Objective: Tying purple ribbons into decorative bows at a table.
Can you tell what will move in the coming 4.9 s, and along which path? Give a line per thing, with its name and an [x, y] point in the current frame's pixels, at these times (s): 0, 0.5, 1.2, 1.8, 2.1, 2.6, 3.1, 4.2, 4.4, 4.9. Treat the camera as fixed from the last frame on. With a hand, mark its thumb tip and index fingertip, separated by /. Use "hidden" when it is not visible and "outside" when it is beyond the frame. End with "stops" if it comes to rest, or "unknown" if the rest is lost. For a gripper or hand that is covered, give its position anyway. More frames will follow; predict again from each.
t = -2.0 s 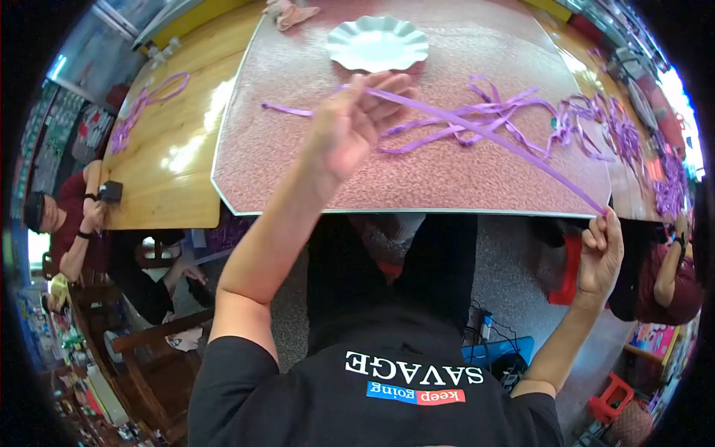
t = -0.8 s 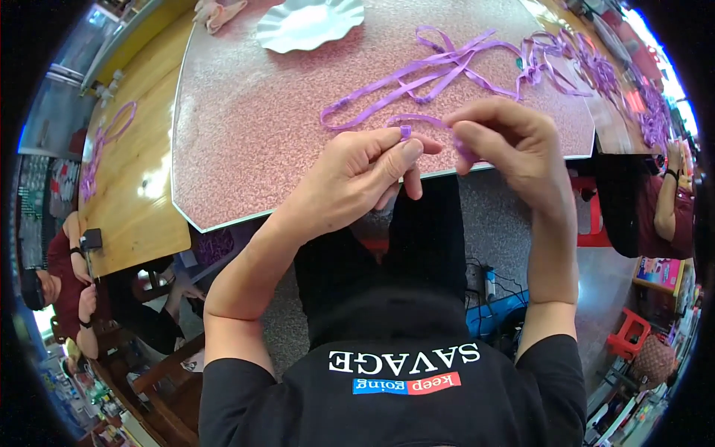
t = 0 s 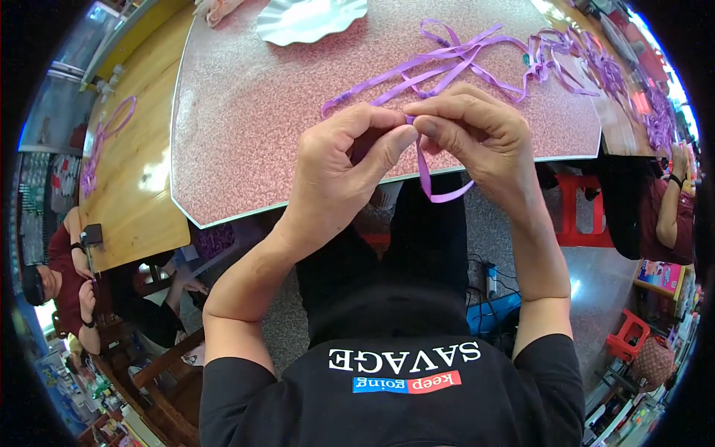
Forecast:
purple ribbon with connector ends: [421, 151] [423, 132] [418, 130] [417, 134] [417, 138] [417, 143] [418, 152] stops
left hand: [410, 141]/[407, 130] [415, 140]/[418, 136] [404, 142]/[408, 136] [403, 145]/[407, 141] [407, 148]/[404, 141] [409, 152]/[406, 143] [407, 160]/[405, 149] stops
right hand: [425, 126]/[412, 111] [431, 123]/[407, 91] [437, 126]/[410, 115] [436, 130]/[411, 124] [435, 133]/[412, 124] [431, 144]/[420, 130] [431, 151]/[424, 143] [434, 157]/[431, 140] [431, 160]/[430, 144] [428, 162]/[425, 149]

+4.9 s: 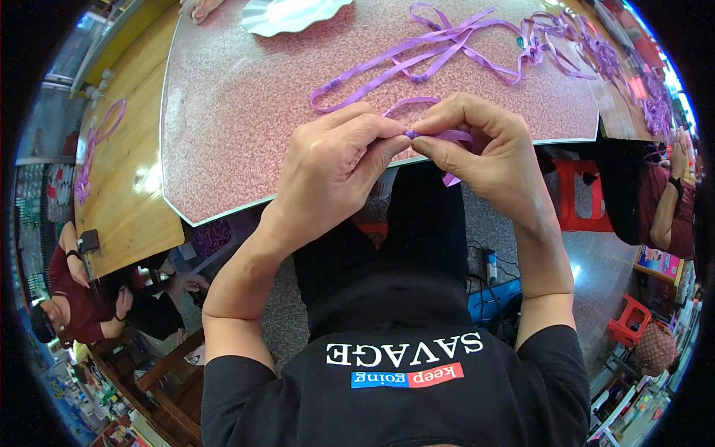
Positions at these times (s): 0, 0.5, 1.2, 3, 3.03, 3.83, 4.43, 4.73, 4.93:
purple ribbon with connector ends: [412, 134] [413, 139] [404, 130] [408, 117] [408, 118] [413, 105] [395, 136] [385, 108] [392, 110]
left hand: [401, 144]/[401, 133] [402, 145]/[401, 133] [392, 140]/[387, 131] [395, 117]/[395, 124] [395, 117]/[395, 124] [396, 117]/[395, 121] [397, 110]/[398, 117] [372, 94]/[383, 114] [373, 102]/[383, 116]
right hand: [423, 146]/[420, 132] [424, 146]/[417, 135] [411, 141]/[405, 126] [408, 132]/[409, 114] [408, 132]/[408, 114] [414, 136]/[415, 120] [409, 119]/[404, 109] [395, 116]/[387, 99] [400, 118]/[394, 99]

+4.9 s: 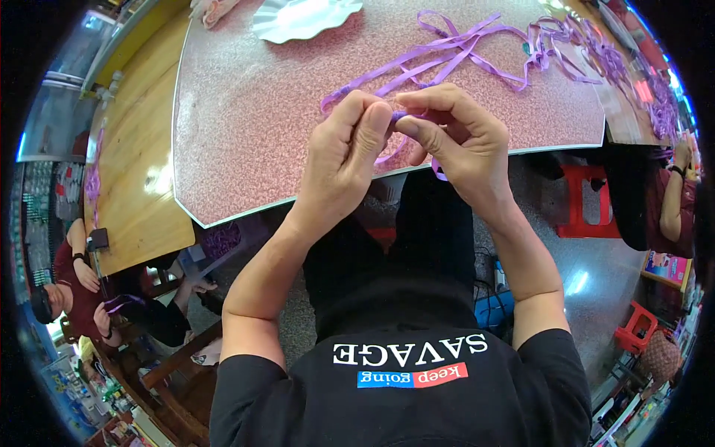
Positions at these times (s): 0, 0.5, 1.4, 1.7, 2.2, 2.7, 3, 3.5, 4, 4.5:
purple ribbon with connector ends: [399, 117] [399, 134] [399, 122] [404, 131] [407, 131] [401, 140] [402, 142] [417, 118] [399, 128] [406, 138]
left hand: [381, 110]/[390, 123] [382, 128]/[388, 130] [390, 116]/[396, 128] [389, 126]/[398, 131] [391, 130]/[398, 145] [384, 134]/[393, 142] [388, 138]/[396, 145] [399, 131]/[401, 140] [376, 124]/[393, 139] [388, 137]/[397, 148]
right hand: [407, 125]/[401, 106] [406, 146]/[403, 124] [406, 135]/[400, 118] [417, 138]/[411, 121] [416, 141]/[410, 124] [409, 153]/[405, 134] [409, 152]/[406, 131] [410, 144]/[407, 132] [404, 142]/[397, 118] [418, 149]/[411, 129]

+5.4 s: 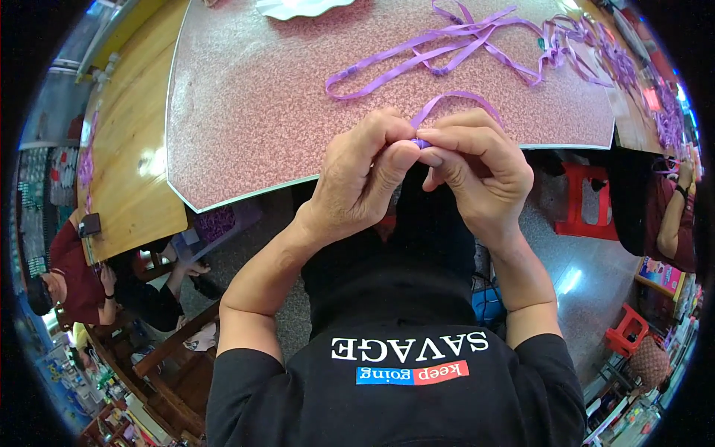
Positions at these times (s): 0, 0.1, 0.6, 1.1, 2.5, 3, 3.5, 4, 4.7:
purple ribbon with connector ends: [421, 140] [421, 144] [434, 106] [414, 130] [452, 95] [416, 121] [418, 108] [408, 108] [407, 95]
left hand: [416, 151]/[414, 141] [419, 151]/[416, 142] [422, 147]/[420, 155] [400, 121]/[406, 144] [405, 117]/[406, 128] [402, 116]/[407, 123] [407, 111]/[407, 115] [402, 103]/[400, 102] [394, 88]/[412, 99]
right hand: [429, 155]/[426, 135] [428, 158]/[426, 139] [431, 154]/[436, 139] [421, 141]/[416, 123] [415, 129]/[408, 114] [423, 130]/[417, 113] [414, 127]/[418, 107] [405, 121]/[412, 105] [413, 97]/[407, 78]

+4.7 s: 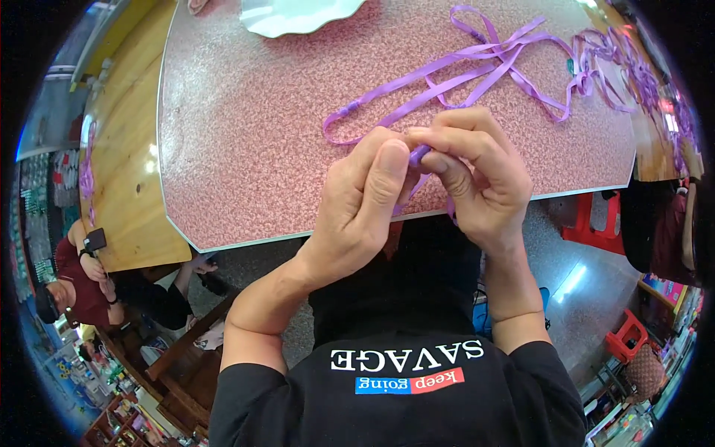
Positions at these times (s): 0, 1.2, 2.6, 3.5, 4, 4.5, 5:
purple ribbon with connector ends: [418, 158] [276, 162] [353, 143] [364, 139] [375, 145] [376, 148] [383, 151]
left hand: [402, 153]/[423, 157] [267, 176]/[281, 159] [319, 136]/[337, 132] [340, 150]/[355, 136] [356, 157]/[367, 142] [359, 154]/[369, 140] [366, 161]/[376, 149]
right hand: [424, 159]/[419, 136] [299, 186]/[280, 150] [361, 154]/[350, 126] [383, 148]/[371, 125] [389, 154]/[382, 133] [392, 159]/[381, 137] [395, 156]/[388, 136]

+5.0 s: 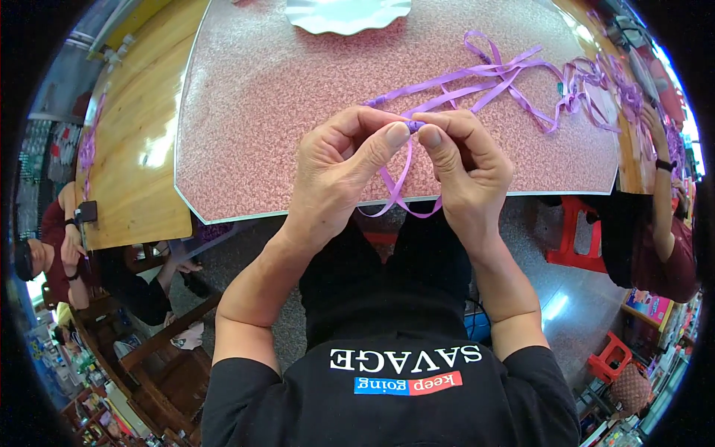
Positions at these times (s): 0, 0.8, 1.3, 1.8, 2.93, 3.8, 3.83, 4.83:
purple ribbon with connector ends: [413, 130] [414, 135] [415, 140] [416, 142] [414, 134] [417, 148] stops
left hand: [401, 133]/[406, 129] [402, 142]/[403, 131] [407, 145]/[407, 134] [410, 147]/[409, 135] [397, 133]/[409, 134] [409, 151]/[409, 143] [410, 152]/[409, 144] [411, 157]/[412, 148]
right hand: [423, 134]/[417, 119] [426, 145]/[427, 128] [423, 151]/[423, 132] [424, 154]/[427, 135] [417, 140]/[420, 122] [425, 156]/[424, 140] stops

